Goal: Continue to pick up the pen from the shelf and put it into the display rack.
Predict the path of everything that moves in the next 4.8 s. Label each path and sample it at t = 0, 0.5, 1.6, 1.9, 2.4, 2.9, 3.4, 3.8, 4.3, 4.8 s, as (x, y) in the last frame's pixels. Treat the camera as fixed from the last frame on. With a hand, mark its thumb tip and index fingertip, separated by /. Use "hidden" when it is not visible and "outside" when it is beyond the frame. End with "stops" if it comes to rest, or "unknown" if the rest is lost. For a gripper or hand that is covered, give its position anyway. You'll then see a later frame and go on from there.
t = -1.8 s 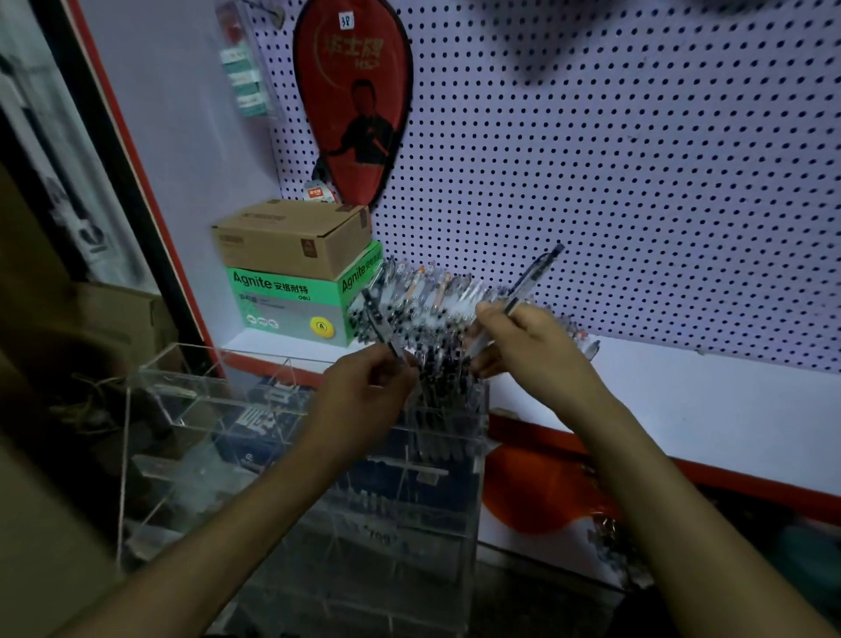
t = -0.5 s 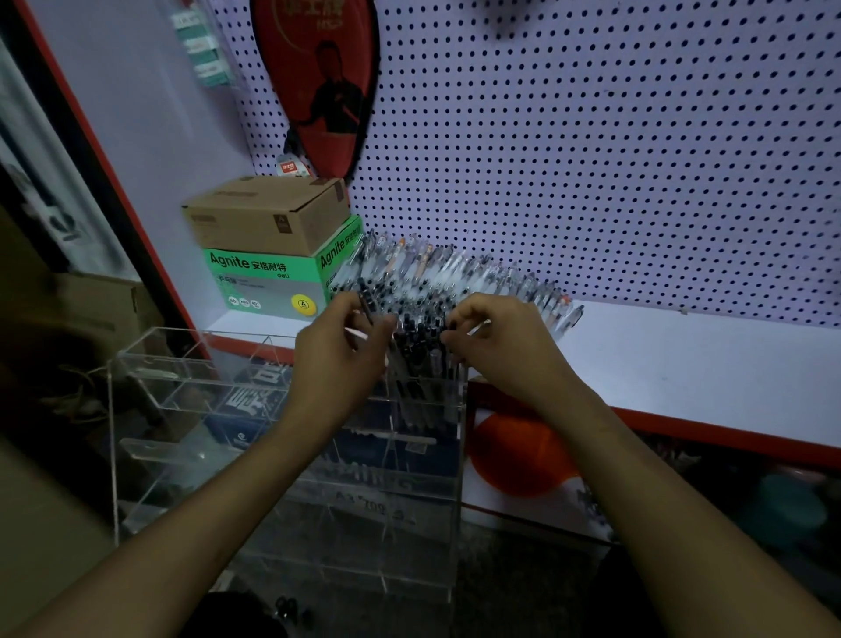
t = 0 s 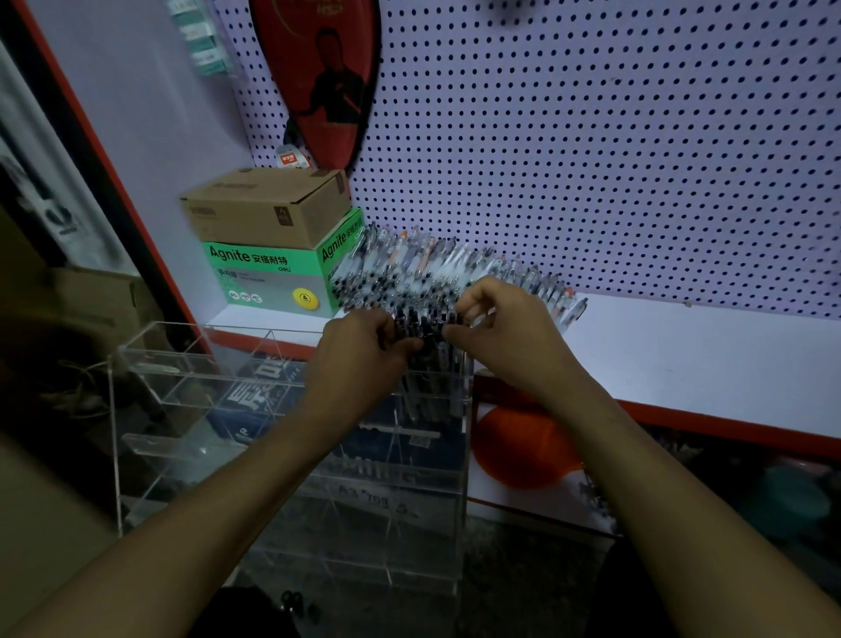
clear pen with black trim: hidden hidden hidden hidden hidden (390, 214) (332, 234) (320, 298) (356, 351) (355, 367)
clear pen with black trim: hidden hidden hidden hidden hidden (425, 243) (400, 196) (387, 233) (372, 275) (375, 343)
left hand: (417, 337)/(383, 353) (412, 354)/(402, 353) (368, 299)/(380, 293) (393, 268)/(397, 276) (396, 256)/(384, 273) (369, 212)/(365, 218) (357, 272)/(360, 259) (341, 311)/(343, 337) (353, 344)/(352, 340) (347, 344)/(342, 337)
right hand: (446, 324)/(460, 312) (445, 345)/(453, 288) (467, 288)/(461, 289) (445, 247)/(441, 248) (423, 283)/(427, 260) (429, 220)/(428, 240) (400, 216)/(395, 218) (366, 253)/(373, 275) (359, 300)/(371, 307) (353, 313)/(363, 313)

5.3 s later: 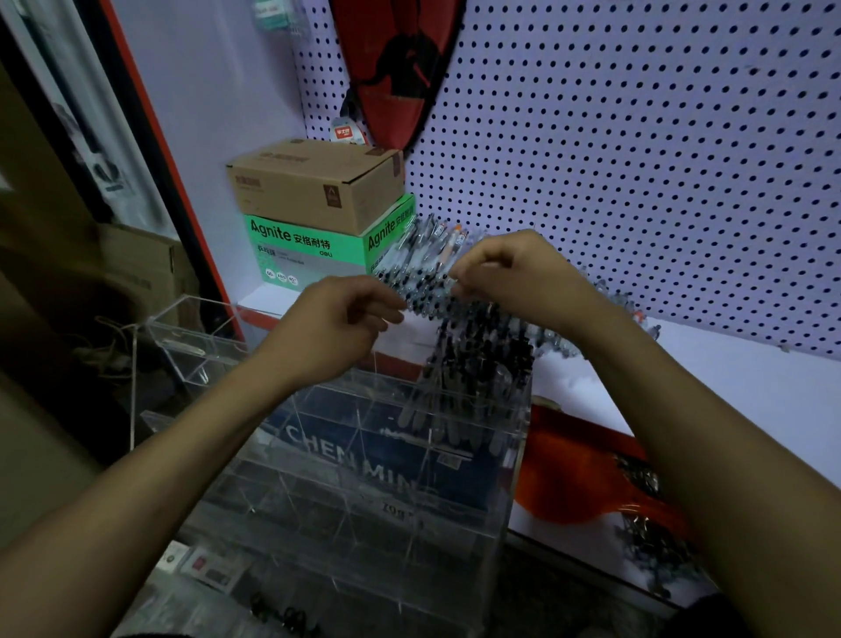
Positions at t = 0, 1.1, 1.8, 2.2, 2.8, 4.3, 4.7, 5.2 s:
clear pen with black trim: hidden hidden (413, 211) (424, 235) (417, 228) (398, 367) hidden hidden
clear pen with black trim: hidden hidden hidden (454, 243) (454, 241) (437, 303) hidden hidden
left hand: (358, 328)/(401, 308) (418, 232)/(411, 249) (401, 213)/(403, 204) (425, 253)/(434, 233) (418, 253)/(424, 232) (404, 355)/(406, 343) (385, 359)/(405, 334) (410, 281)/(424, 279)
right hand: (467, 266)/(454, 280) (456, 266)/(461, 254) (460, 252)/(456, 242) (465, 226)/(457, 241) (469, 236)/(462, 251) (424, 300)/(445, 315) (444, 297)/(439, 298) (486, 262)/(485, 274)

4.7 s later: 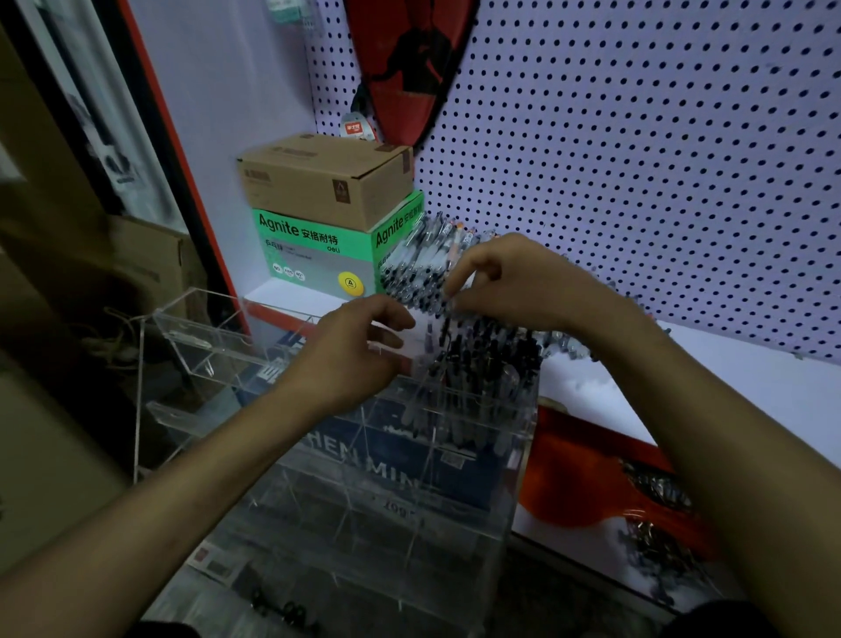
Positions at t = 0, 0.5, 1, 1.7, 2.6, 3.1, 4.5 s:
pen with orange cap: hidden hidden hidden (443, 224) (444, 206) (371, 290) (412, 391)
clear pen with black trim: hidden hidden hidden hidden (510, 217) (450, 241) hidden
left hand: (391, 356)/(411, 332) (417, 279)/(432, 277) (469, 258)/(437, 266) (441, 216)/(428, 228) (445, 239)/(447, 232) (391, 323)/(394, 326) (411, 284)/(417, 286)
right hand: (452, 295)/(446, 296) (495, 261)/(493, 273) (501, 265)/(498, 268) (453, 282)/(473, 257) (494, 231)/(493, 232) (420, 256)/(423, 290) (489, 269)/(485, 275)

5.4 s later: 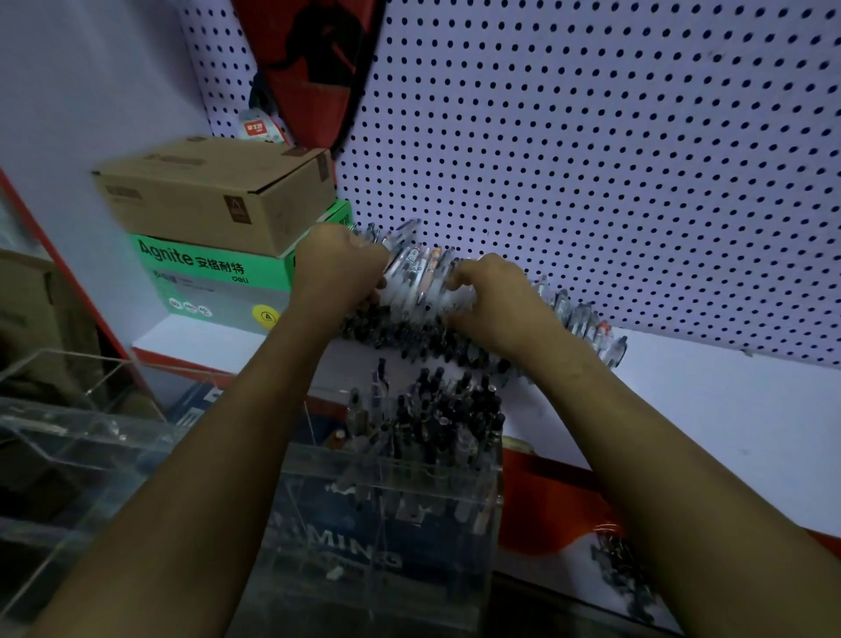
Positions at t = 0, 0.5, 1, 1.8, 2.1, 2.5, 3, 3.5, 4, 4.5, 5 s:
clear pen with black trim: (394, 239) (400, 241) (378, 218) (259, 340) (296, 409) (321, 399) (330, 403) hidden hidden hidden hidden
clear pen with black trim: hidden hidden (454, 239) (380, 249) (349, 294) (348, 402) (355, 384) hidden hidden hidden hidden
left hand: (375, 254)/(362, 280) (379, 256)/(388, 264) (386, 253)/(399, 251) (302, 387)/(304, 381) (315, 386)/(312, 369) (304, 395)/(310, 352) (329, 385)/(335, 372) (333, 404)/(345, 398) (306, 304)/(310, 300) (311, 274)/(303, 270) (301, 250)/(294, 251)
right hand: (453, 310)/(450, 283) (425, 285)/(446, 273) (472, 226)/(467, 239) (358, 317)/(370, 323) (335, 345)/(356, 354) (331, 361)/(323, 351) (333, 338)/(348, 337) (339, 371)/(338, 357) (390, 303)/(393, 289) (398, 283)/(392, 266) (358, 274)/(368, 263)

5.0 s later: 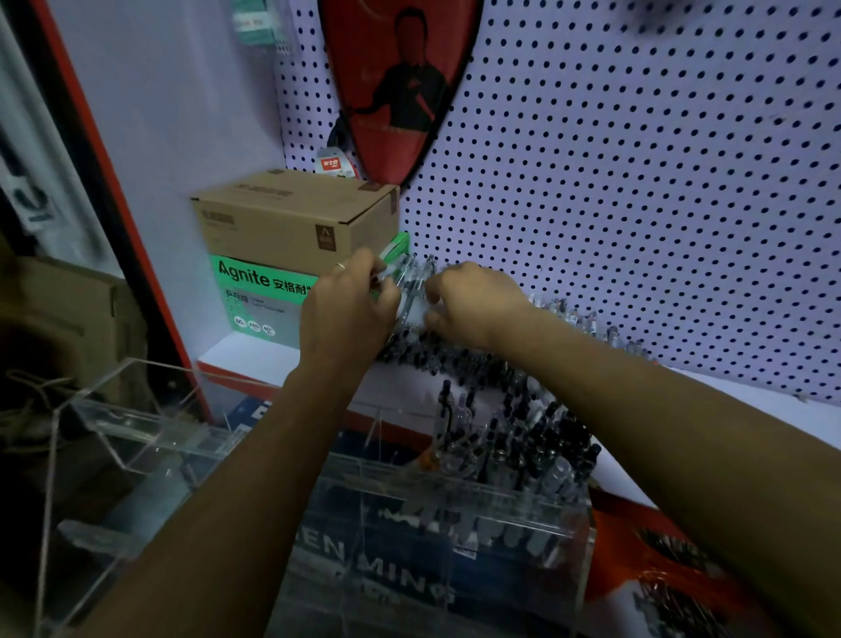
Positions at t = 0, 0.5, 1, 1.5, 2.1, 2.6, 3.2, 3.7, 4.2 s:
clear pen with black trim: (381, 274) (384, 273) (365, 227) (370, 337) (405, 386) (412, 446) hidden hidden hidden
clear pen with black trim: hidden (459, 269) (517, 232) (484, 256) (468, 305) (430, 413) (429, 425) (429, 431) hidden
left hand: (380, 278)/(374, 278) (393, 278)/(382, 287) (351, 244)/(333, 277) (373, 400)/(371, 364) (389, 425)/(392, 387) (416, 434)/(412, 419) (357, 436)/(393, 394) (370, 404)/(403, 398) (389, 310)/(404, 310)
right hand: (427, 303)/(435, 293) (485, 247)/(465, 267) (513, 265)/(515, 254) (431, 316)/(441, 335) (420, 352)/(453, 394) (420, 371)/(421, 385) (422, 392)/(416, 381) (420, 393)/(412, 387) (469, 305)/(473, 308)

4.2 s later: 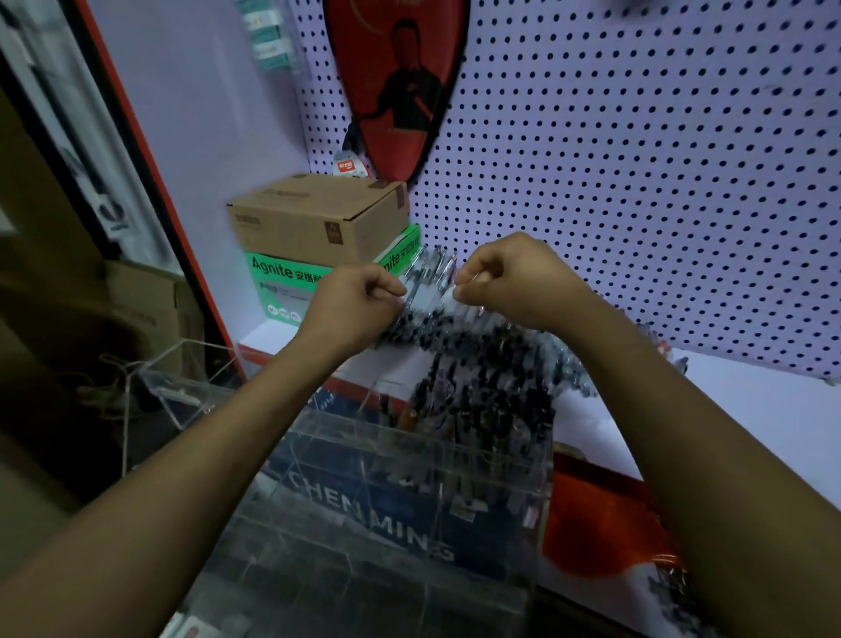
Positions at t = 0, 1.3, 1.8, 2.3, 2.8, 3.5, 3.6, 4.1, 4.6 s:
clear pen with black trim: hidden hidden hidden (414, 226) (357, 303) (372, 343) (381, 375) (387, 396) hidden
white pen: hidden hidden hidden (474, 232) (429, 249) (432, 269) (430, 274) (415, 301) (424, 355)
left hand: (386, 293)/(401, 293) (408, 289)/(412, 267) (412, 286)/(401, 293) (379, 222)/(393, 226) (369, 350)/(385, 327) (395, 356)/(393, 358) (392, 351)/(377, 367) (375, 392)/(390, 379) (369, 410)/(395, 387)
right hand: (454, 287)/(458, 289) (465, 315)/(469, 291) (484, 265)/(482, 268) (502, 225)/(493, 228) (423, 285)/(423, 288) (407, 312)/(424, 334) (408, 322)/(429, 339) (399, 336)/(432, 341) (404, 345)/(412, 346)

